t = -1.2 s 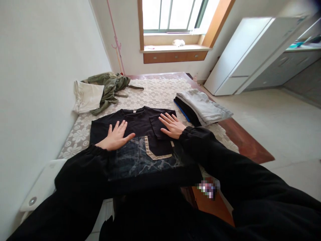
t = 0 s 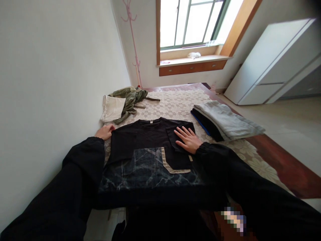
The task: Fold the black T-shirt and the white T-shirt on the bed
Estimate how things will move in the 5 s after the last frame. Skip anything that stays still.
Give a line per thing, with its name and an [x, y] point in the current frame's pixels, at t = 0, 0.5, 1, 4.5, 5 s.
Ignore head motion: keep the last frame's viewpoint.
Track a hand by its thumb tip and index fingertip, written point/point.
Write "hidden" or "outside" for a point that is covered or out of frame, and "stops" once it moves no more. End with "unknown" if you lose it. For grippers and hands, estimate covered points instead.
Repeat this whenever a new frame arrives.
black T-shirt: [150, 159] [150, 160] [151, 159] [155, 170] [156, 165]
left hand: [112, 131]/[114, 132] [113, 131]/[112, 132] [129, 145]/[129, 137] unknown
right hand: [176, 141]/[173, 132] [176, 142]/[173, 132] [174, 149]/[171, 136] [274, 219]/[272, 212] unknown

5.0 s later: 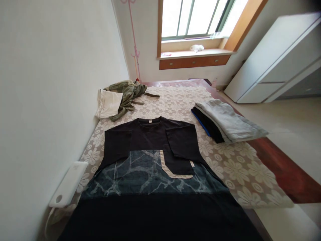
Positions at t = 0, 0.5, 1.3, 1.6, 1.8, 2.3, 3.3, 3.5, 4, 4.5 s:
black T-shirt: [153, 167] [155, 163] [155, 152] [154, 150] [155, 149] [153, 149] [153, 150] [154, 149] [154, 149] [152, 151]

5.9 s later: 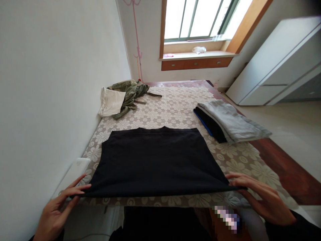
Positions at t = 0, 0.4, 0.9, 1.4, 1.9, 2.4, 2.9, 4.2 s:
black T-shirt: [156, 162] [153, 152] [156, 146] [157, 147] [154, 146] stops
left hand: [78, 195]/[84, 195] [93, 144]/[94, 144] [107, 135]/[108, 135] [118, 138]/[115, 131] [147, 147]/[145, 135] [144, 147]/[145, 136] [132, 146]/[132, 135] [152, 146]/[151, 135]
right hand: [237, 190]/[233, 187] [210, 137]/[210, 138] [196, 134]/[196, 132] [190, 137]/[188, 129] [158, 147]/[157, 136] [163, 147]/[161, 135] [171, 146]/[170, 134] [154, 147]/[153, 134]

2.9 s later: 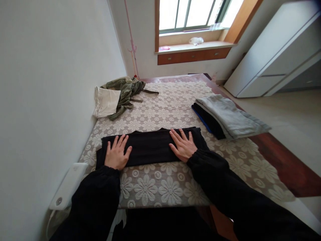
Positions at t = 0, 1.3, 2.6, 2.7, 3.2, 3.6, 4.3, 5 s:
left hand: [131, 147]/[130, 135] [151, 146]/[150, 134] [152, 148]/[152, 136] stops
right hand: [170, 144]/[169, 133] [153, 146]/[151, 134] stops

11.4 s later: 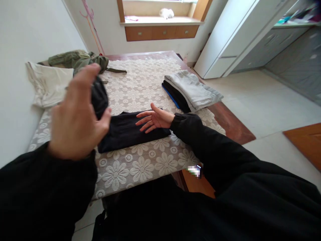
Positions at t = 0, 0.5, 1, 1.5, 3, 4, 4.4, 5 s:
black T-shirt: [125, 127] [137, 127] stops
left hand: [126, 113]/[116, 73] [141, 124]/[143, 116] [137, 128]/[139, 118] [140, 131]/[138, 117] stops
right hand: [146, 103]/[137, 119] [142, 123]/[145, 117] [152, 121]/[153, 116] stops

